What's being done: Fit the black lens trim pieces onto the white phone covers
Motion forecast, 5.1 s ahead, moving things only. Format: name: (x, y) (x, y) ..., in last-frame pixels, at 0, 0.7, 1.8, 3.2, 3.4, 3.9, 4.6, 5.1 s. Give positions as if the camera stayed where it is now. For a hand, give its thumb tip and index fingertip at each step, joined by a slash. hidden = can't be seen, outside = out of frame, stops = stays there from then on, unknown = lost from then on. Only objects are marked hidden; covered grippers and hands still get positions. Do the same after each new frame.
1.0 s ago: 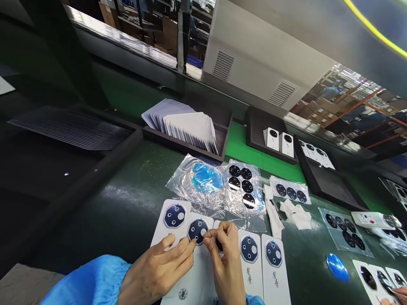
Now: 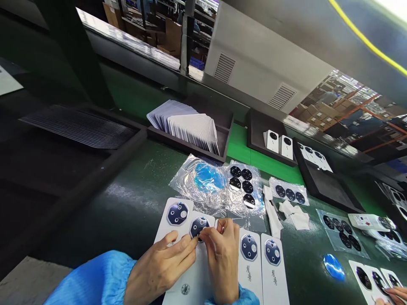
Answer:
small black piece: (200, 237) (199, 235) (212, 241) (211, 243) (213, 241) (220, 242) (215, 240) (221, 244)
left hand: (188, 250)/(196, 247) (189, 252)/(195, 251) (208, 236)/(206, 248) (206, 238)/(202, 248) (206, 236)/(202, 247) (203, 233)/(199, 244) (202, 236)/(199, 247) (196, 232)/(195, 243)
right hand: (208, 230)/(201, 236) (205, 230)/(199, 236) (217, 236)/(213, 246) (217, 241)/(213, 248) (218, 239)/(213, 243) (223, 240)/(218, 245) (219, 236)/(214, 243) (227, 239)/(220, 247)

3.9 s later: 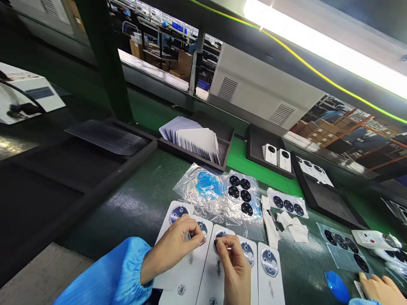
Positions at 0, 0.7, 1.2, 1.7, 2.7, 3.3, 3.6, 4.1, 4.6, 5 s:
small black piece: (216, 242) (211, 239) (216, 243) (220, 249) (229, 255) (226, 254) (227, 253) (222, 251) (220, 249) (219, 248)
left hand: (201, 234)/(196, 245) (200, 237)/(196, 247) (194, 232)/(193, 243) (192, 232)/(195, 242) (199, 231)/(199, 242) (205, 251)/(208, 239) (204, 256)/(206, 240) (201, 251)/(204, 240) (201, 248)/(203, 239) (195, 249)/(199, 241)
right hand: (219, 239)/(214, 246) (215, 236)/(210, 243) (222, 238)/(216, 247) (226, 246)/(219, 253) (234, 255)/(228, 258) (231, 254)/(225, 259) (231, 251)/(224, 258) (228, 250)/(221, 255) (226, 246)/(218, 253) (224, 245)/(218, 252)

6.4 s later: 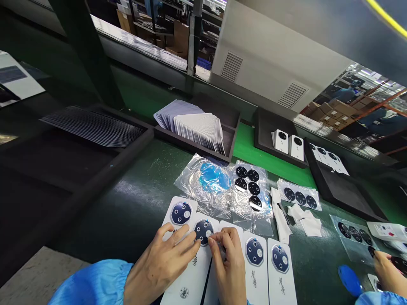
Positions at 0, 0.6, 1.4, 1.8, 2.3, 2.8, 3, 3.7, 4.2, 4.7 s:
small black piece: (209, 237) (201, 239) (201, 242) (202, 243) (201, 242) (200, 243) (204, 241) (201, 242) stops
right hand: (214, 237)/(209, 242) (208, 232)/(202, 237) (212, 235)/(203, 240) stops

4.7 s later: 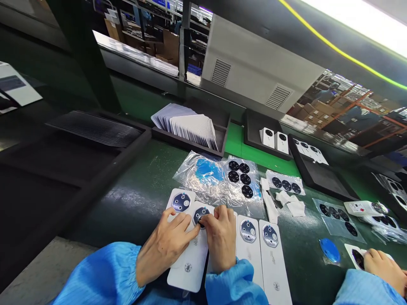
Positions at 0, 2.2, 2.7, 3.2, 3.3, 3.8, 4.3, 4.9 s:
small black piece: (200, 223) hidden hidden (218, 221) (218, 220) (205, 216) (197, 212) (204, 210)

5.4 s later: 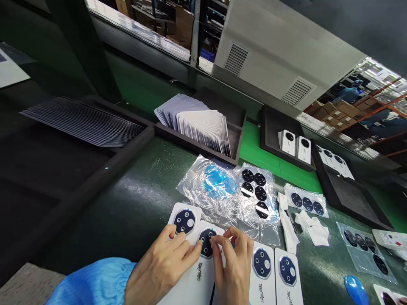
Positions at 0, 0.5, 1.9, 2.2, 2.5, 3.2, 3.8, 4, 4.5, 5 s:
small black piece: (211, 241) (210, 241) (201, 240) (201, 240) (202, 239) (239, 268) hidden hidden hidden (233, 264)
left hand: (191, 248)/(201, 241) (190, 247)/(201, 240) (187, 245)/(199, 240) (187, 247)/(198, 243) (187, 246)/(198, 243) (185, 246)/(199, 244) (189, 249)/(199, 246) (190, 250)/(199, 245) (190, 242)/(201, 239) (185, 242)/(200, 240)
right hand: (220, 239)/(212, 243) (219, 240)/(211, 242) (214, 237)/(206, 237) (213, 235)/(205, 237) (214, 233)/(205, 235) (244, 267)/(239, 272) unknown

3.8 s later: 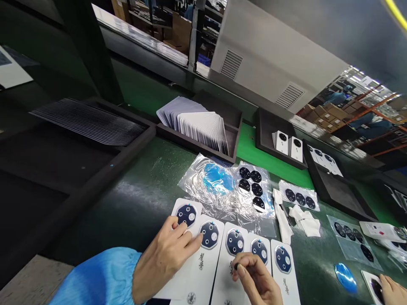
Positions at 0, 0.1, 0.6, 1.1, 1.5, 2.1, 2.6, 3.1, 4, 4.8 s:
white phone cover with dark camera module: (200, 266) (200, 266) (200, 266) (200, 266) (200, 266) (200, 266) (200, 266) (200, 266) (226, 274) (242, 228)
left hand: (193, 236)/(201, 235) (194, 236)/(202, 235) (194, 229)/(203, 229) (189, 231)/(202, 230) (187, 233)/(201, 231) (183, 229)/(201, 231) (186, 231)/(201, 233) (199, 287)/(195, 262) (215, 260)/(223, 230) (252, 219)/(248, 204)

